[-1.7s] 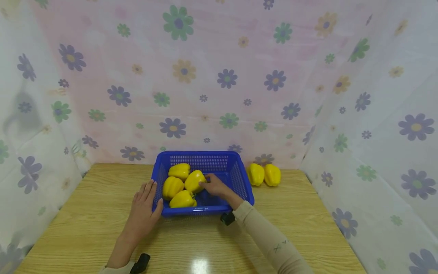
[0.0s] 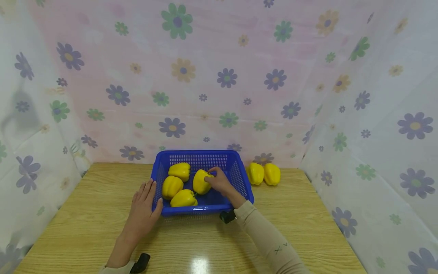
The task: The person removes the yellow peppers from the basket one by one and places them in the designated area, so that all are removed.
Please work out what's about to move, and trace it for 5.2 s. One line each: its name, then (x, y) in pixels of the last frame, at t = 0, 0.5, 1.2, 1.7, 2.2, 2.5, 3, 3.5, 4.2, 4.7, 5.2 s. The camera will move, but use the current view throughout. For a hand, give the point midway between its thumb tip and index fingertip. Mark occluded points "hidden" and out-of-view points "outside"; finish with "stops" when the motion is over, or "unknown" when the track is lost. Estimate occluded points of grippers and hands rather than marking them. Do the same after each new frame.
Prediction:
yellow bell pepper: (202, 182) (203, 189) (202, 190) (202, 191) (206, 186) (207, 186) (210, 182) (210, 182) (221, 191) (236, 193) (253, 197)
right hand: (210, 176) (208, 179) (204, 184) (204, 185) (209, 181) (211, 179) (215, 176) (218, 175) (230, 182) (246, 187) (264, 193)

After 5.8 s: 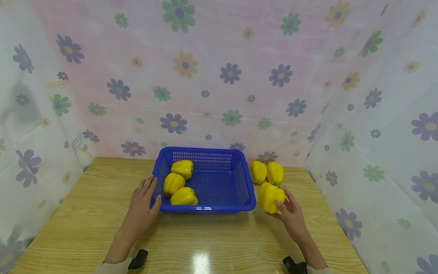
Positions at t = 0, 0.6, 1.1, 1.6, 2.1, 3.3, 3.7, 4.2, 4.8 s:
yellow bell pepper: (271, 198) (295, 190) (300, 186) (300, 181) (295, 178) (291, 174) stops
right hand: (283, 194) (305, 187) (311, 182) (310, 176) (305, 172) (299, 168) (297, 168) (298, 168) (302, 167)

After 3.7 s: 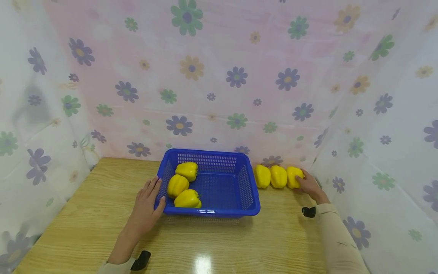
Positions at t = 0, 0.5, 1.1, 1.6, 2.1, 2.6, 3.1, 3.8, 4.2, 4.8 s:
right hand: (303, 173) (304, 173) (308, 172) (307, 168) (280, 168) (237, 186) (214, 193) (202, 194) (196, 192) (194, 192)

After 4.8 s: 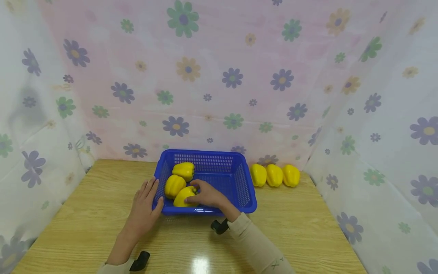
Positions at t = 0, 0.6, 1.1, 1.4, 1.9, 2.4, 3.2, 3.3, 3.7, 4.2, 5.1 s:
yellow bell pepper: (186, 197) (198, 197) (194, 196) (193, 195) (196, 196) (201, 192) (193, 197) (193, 197) (196, 197) (197, 197) (198, 193)
right hand: (192, 192) (200, 188) (195, 191) (195, 190) (197, 192) (203, 183) (198, 193) (197, 193) (197, 193) (198, 194) (199, 189)

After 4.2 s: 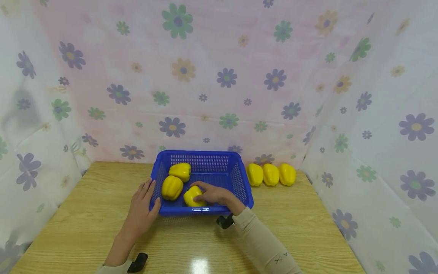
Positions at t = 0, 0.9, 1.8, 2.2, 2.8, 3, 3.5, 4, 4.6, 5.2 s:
yellow bell pepper: (194, 196) (195, 193) (197, 188) (200, 191) (208, 193) (212, 196) (230, 199) (253, 200) (265, 200) (263, 204)
right hand: (195, 194) (196, 188) (199, 183) (204, 185) (212, 188) (218, 191) (238, 194) (263, 194) (275, 195) (270, 198)

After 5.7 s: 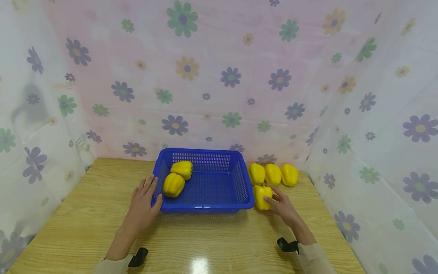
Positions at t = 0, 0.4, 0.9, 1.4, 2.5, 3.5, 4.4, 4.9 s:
right hand: (269, 191) (267, 189) (267, 187) (267, 185) (261, 176) (197, 178) (181, 180) (178, 184)

